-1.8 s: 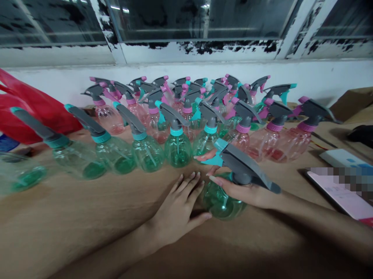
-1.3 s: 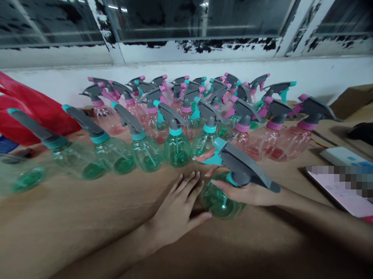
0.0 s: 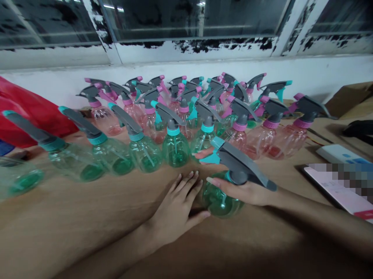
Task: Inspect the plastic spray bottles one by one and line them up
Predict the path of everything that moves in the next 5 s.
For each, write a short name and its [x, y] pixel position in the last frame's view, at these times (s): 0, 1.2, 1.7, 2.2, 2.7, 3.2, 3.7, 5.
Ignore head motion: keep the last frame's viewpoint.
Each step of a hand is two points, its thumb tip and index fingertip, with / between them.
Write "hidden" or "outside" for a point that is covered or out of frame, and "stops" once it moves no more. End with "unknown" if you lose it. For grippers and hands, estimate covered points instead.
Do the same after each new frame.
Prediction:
green spray bottle with grey and teal trigger: [226, 187] [227, 186] [227, 187] [227, 187] [228, 187] [228, 187] [228, 188] outside
left hand: [210, 214]/[203, 185] [209, 215]/[203, 185] [209, 214]/[203, 184] [209, 213]/[203, 181] [208, 213]/[203, 181] [208, 213]/[203, 180] [208, 213]/[204, 182] [12, 258]/outside

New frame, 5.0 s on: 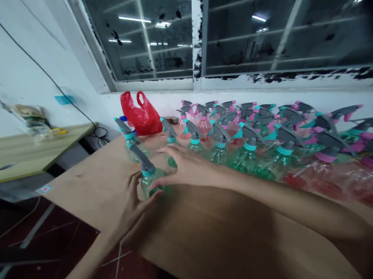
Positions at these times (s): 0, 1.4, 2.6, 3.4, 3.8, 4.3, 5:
green spray bottle with grey and teal trigger: [152, 180] [154, 142] stops
green spray bottle with grey and teal trigger: [173, 147] [172, 153] [285, 207] [301, 201] [304, 201] stops
left hand: [159, 188]/[151, 173] [158, 167]/[151, 153] [327, 251]/[291, 197] [269, 229]/[271, 189] [267, 226]/[269, 192] [268, 226]/[268, 194] [266, 224]/[267, 195]
right hand: [153, 185]/[157, 153] [162, 130]/[164, 129] [304, 197]/[291, 175] [301, 179]/[287, 166] [300, 180]/[285, 163] [300, 179]/[287, 165] [303, 178]/[294, 172]

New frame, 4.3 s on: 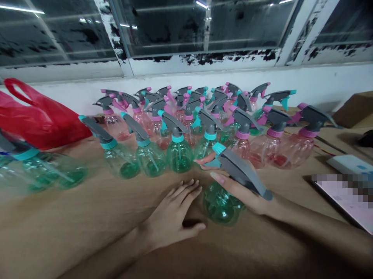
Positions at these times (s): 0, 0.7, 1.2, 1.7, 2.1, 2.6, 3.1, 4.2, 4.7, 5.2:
right hand: [210, 177]/[200, 163] [211, 177]/[207, 169] [211, 177]/[206, 165] [211, 177]/[207, 165] [211, 177]/[205, 165] [212, 177]/[207, 166] [214, 175]/[216, 177] [213, 176]/[207, 167] stops

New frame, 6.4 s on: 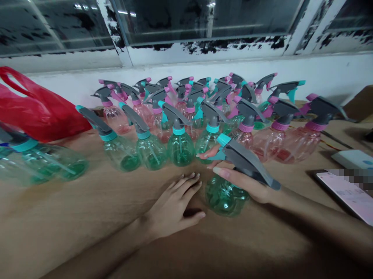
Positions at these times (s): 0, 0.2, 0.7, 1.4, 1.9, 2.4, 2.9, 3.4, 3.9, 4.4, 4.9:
right hand: [214, 173]/[207, 160] [215, 174]/[207, 160] [214, 173]/[208, 161] [216, 175]/[209, 161] [216, 176]/[208, 161] [214, 173]/[208, 161] [218, 171]/[221, 175] [216, 172]/[209, 161] stops

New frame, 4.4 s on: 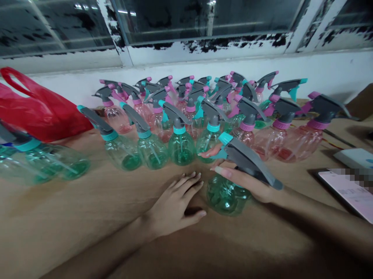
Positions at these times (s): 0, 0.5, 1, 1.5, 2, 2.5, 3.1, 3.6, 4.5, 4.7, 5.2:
green spray bottle with grey and teal trigger: [231, 184] [231, 184] [231, 184] [234, 188] [231, 188] [233, 193] [165, 241] [78, 220] [84, 156] stops
green spray bottle with grey and teal trigger: [120, 146] [120, 146] [120, 146] [120, 146] [120, 146] [120, 146] [120, 146] [120, 146] [111, 153] [110, 154] [94, 173]
left hand: [205, 215]/[203, 183] [205, 214]/[205, 183] [205, 214]/[203, 183] [204, 215]/[204, 183] [204, 214]/[204, 183] [214, 223]/[208, 180] [188, 260]/[164, 216] [75, 239]/[61, 213] [82, 169]/[70, 157] [86, 166]/[71, 153] [66, 189]/[46, 168]
right hand: [216, 171]/[209, 159] [216, 173]/[210, 160] [216, 172]/[210, 161] [218, 171]/[220, 174] [214, 178]/[208, 163] [216, 179]/[210, 164] [117, 253]/[114, 223] [26, 274]/[46, 194] unknown

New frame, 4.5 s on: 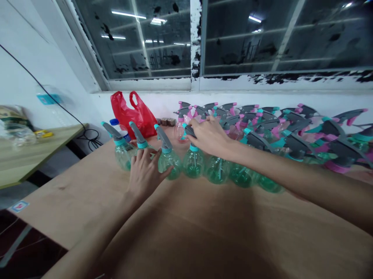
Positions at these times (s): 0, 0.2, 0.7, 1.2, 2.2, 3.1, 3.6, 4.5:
green spray bottle with grey and teal trigger: [194, 157] [193, 157] [193, 170] [211, 212] [295, 219] [314, 213] stops
left hand: [171, 164]/[164, 152] [171, 162]/[165, 150] [169, 177]/[163, 158] [217, 238]/[203, 199] [316, 256]/[296, 202] [279, 242]/[272, 198] [277, 240]/[270, 202] [278, 240]/[270, 202]

